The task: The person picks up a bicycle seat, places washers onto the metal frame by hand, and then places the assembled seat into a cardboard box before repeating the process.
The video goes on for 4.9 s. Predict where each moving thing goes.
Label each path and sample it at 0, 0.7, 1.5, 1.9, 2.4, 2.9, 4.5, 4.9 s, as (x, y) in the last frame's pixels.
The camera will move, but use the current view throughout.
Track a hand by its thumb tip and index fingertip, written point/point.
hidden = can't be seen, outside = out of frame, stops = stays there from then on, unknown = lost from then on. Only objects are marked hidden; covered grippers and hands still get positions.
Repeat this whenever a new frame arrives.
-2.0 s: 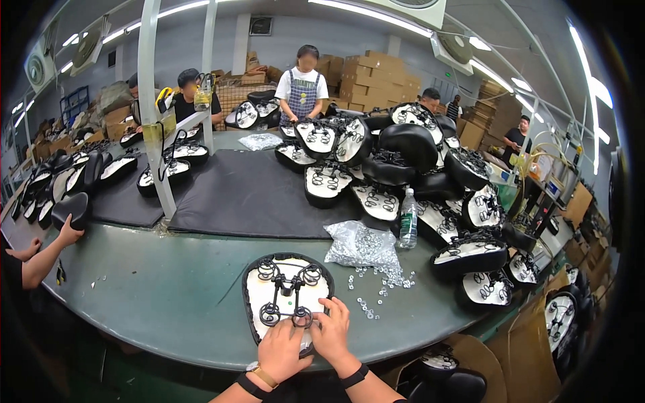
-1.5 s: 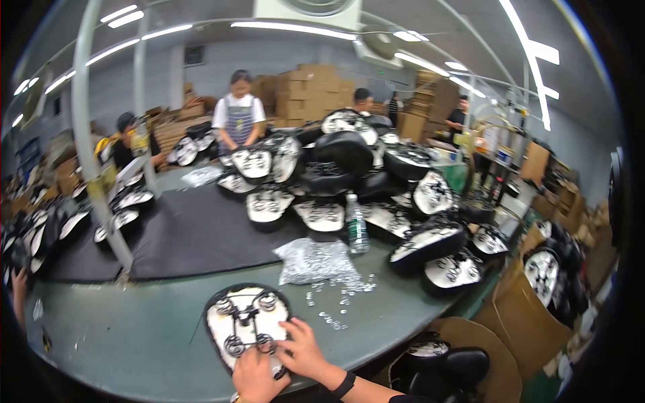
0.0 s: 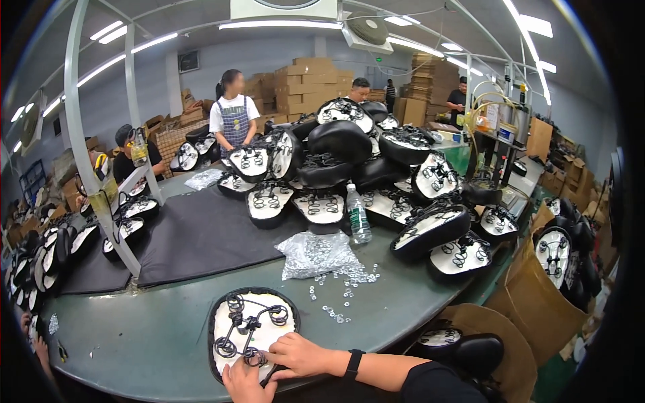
right hand: (273, 377)/(267, 355) (280, 354)/(275, 348) (275, 356)/(275, 353) (271, 354)/(269, 352) (271, 355)/(268, 351) (271, 358)/(269, 353) (270, 358)/(271, 351) (272, 345)/(274, 339)

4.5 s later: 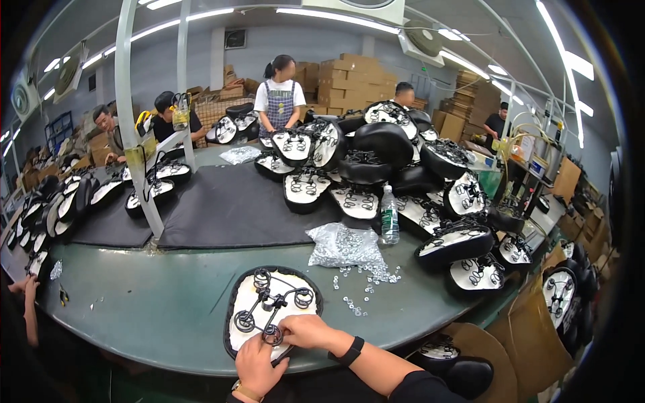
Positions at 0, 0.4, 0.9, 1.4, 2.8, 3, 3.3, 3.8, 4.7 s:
left hand: (286, 360)/(274, 339) (283, 358)/(272, 338) (281, 357)/(266, 338) (282, 360)/(269, 340) (273, 361)/(267, 340) (261, 356)/(257, 335) (265, 359)/(254, 337) (261, 355)/(253, 333) (242, 365)/(231, 345)
right hand: (282, 338)/(283, 331) (288, 326)/(290, 319) (326, 344)/(332, 342) (334, 344)/(335, 343) (278, 346)/(274, 336) (267, 355)/(265, 331) (254, 357)/(253, 336) (255, 355)/(255, 337) (340, 317)/(336, 310)

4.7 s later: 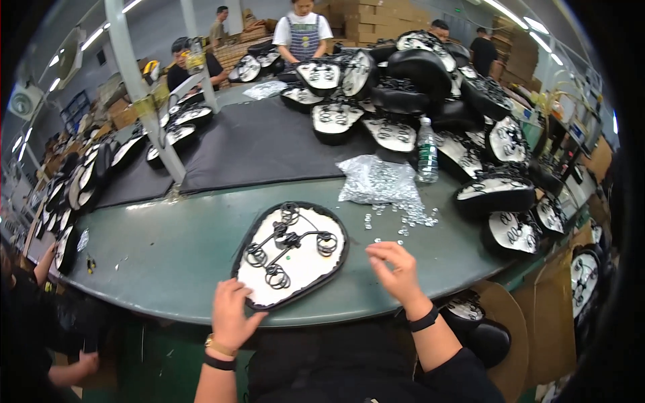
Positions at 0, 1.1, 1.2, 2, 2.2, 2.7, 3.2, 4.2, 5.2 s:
black bicycle seat with white underside and springs: (291, 253) (318, 260) (318, 260) (318, 260) (318, 260) (323, 256) stops
small silver washer: hidden (383, 262) (378, 275) (299, 294) hidden hidden hidden hidden hidden
left hand: (263, 313)/(251, 292) (303, 312)/(303, 306) (308, 315)/(309, 308) (297, 300)/(293, 295) (300, 293)/(297, 286) (304, 286)/(304, 281) (309, 285)/(303, 279) (317, 307)/(307, 287) (308, 305)/(308, 278)
right hand: (370, 262)/(367, 254) (385, 266)/(386, 262) (377, 274)/(379, 272) (321, 309)/(319, 300) (323, 298)/(319, 291) (313, 301)/(314, 290) (313, 300)/(318, 295) (317, 302)/(320, 297) (318, 297)/(319, 291)

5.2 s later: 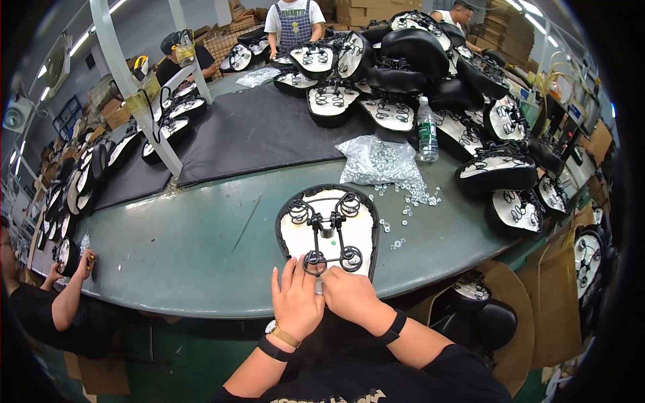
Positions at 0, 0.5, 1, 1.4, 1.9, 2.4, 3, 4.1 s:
black bicycle seat with white underside and springs: (328, 237) (326, 236) (326, 238) (325, 242) (317, 247) (518, 288) (589, 246) hidden
left hand: (316, 292)/(314, 264) (317, 291)/(311, 261) (312, 293)/(309, 262) (305, 295)/(296, 274) (261, 276)/(274, 261) (321, 293)/(324, 286) (285, 281)/(285, 272) (204, 282)/(188, 276)
right hand: (326, 283)/(326, 277) (326, 283)/(324, 277) (324, 288)/(319, 278) (370, 272)/(384, 245) (352, 285)/(344, 268) (504, 327)/(501, 318) (519, 303)/(525, 299) (386, 271)/(395, 273)

